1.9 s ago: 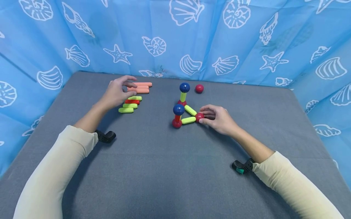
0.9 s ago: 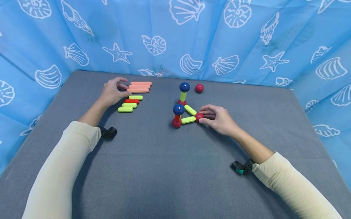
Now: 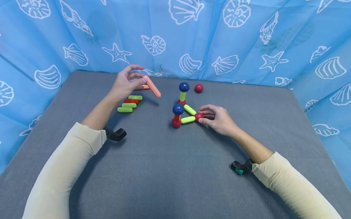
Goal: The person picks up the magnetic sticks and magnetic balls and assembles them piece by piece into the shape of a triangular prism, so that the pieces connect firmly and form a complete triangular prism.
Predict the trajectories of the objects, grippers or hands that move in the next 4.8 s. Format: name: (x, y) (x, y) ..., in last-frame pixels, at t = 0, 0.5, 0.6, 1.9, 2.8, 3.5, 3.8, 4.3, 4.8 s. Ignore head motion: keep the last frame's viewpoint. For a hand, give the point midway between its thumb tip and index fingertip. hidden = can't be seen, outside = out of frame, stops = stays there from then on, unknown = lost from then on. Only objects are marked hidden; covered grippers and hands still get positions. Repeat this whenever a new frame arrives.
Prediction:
long pink magnetic stick: (152, 87) (173, 100) (174, 100) (180, 102) stops
left hand: (149, 74) (172, 87) (174, 87) (184, 89) (186, 89) (184, 97) (183, 110) (168, 102) (127, 107)

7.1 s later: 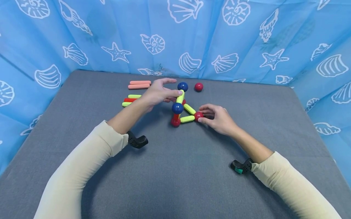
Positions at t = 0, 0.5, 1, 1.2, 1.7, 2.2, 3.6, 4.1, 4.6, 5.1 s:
short lime magnetic stick: (180, 97) (179, 96) (180, 95) (180, 96) (180, 96) (180, 94) (185, 92) stops
short lime magnetic stick: (127, 104) (127, 104) (127, 104) (127, 104) (127, 104) (127, 104) (127, 104) (133, 107) (167, 117) (183, 120)
left hand: (182, 87) (181, 85) (183, 89) (182, 89) (177, 115) (174, 109) (136, 101) (140, 106) (173, 115) (189, 117)
right hand: (203, 115) (202, 116) (202, 115) (202, 116) (202, 116) (199, 120) (198, 106) stops

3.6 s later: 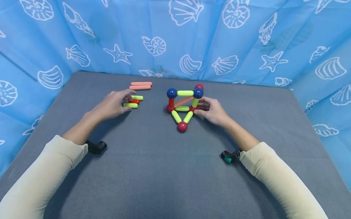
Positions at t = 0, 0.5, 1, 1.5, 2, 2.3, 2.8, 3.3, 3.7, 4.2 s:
short lime magnetic stick: (131, 105) (134, 108) (168, 118) (183, 120) stops
left hand: (137, 102) (141, 107) (173, 115) (189, 117) (190, 118) (189, 119) (185, 118) (171, 103) (174, 103) (175, 102)
right hand: (198, 107) (198, 107) (198, 107) (198, 107) (198, 107) (197, 107) (198, 107) (198, 107) (202, 100) (207, 86)

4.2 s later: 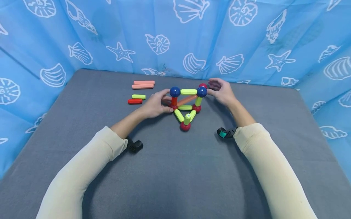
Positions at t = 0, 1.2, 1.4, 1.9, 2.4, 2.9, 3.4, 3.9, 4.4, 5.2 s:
red magnetic ball: (203, 86) (199, 85) (192, 101) (189, 112) stops
long pink magnetic stick: (143, 86) (143, 86) (143, 86) (143, 86) (143, 86) (143, 86) (143, 86) (143, 86) (143, 86) (150, 90)
left hand: (178, 101) (178, 102) (178, 102) (178, 101) (178, 101) (177, 101) (178, 101) (156, 85) (140, 82) (149, 78)
right hand: (211, 85) (205, 84) (197, 98) (193, 111) (202, 100) (204, 100) (201, 104) stops

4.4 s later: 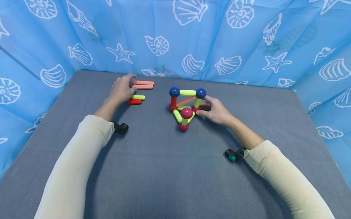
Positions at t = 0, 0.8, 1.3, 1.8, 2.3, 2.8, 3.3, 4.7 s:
long pink magnetic stick: (143, 87) (150, 90) (168, 108) (176, 111) stops
left hand: (140, 83) (148, 79) (166, 94) (175, 97) (179, 94) (179, 94) (177, 94) (140, 91)

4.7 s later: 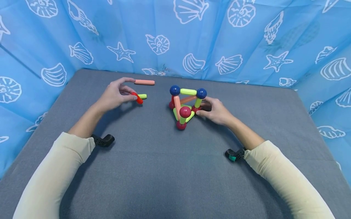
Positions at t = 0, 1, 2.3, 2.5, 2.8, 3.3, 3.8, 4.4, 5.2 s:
short lime magnetic stick: (183, 120) (183, 120) (183, 120) (179, 119) (173, 117) (168, 115) (168, 115) (166, 111) (166, 111)
red magnetic ball: (185, 112) (185, 112) (185, 111) (182, 111) (175, 109) (170, 107) (169, 107) (167, 103) (167, 102)
short red magnetic stick: (137, 98) (178, 104) (180, 100) (179, 99) (177, 97) (175, 96) (175, 97) (176, 95) (177, 94)
left hand: (140, 90) (176, 92) (175, 92) (175, 91) (175, 89) (170, 90) (170, 112) (169, 109) (169, 109)
right hand: (200, 107) (200, 107) (200, 107) (200, 109) (199, 113) (197, 117) (197, 119) (197, 118) (195, 86)

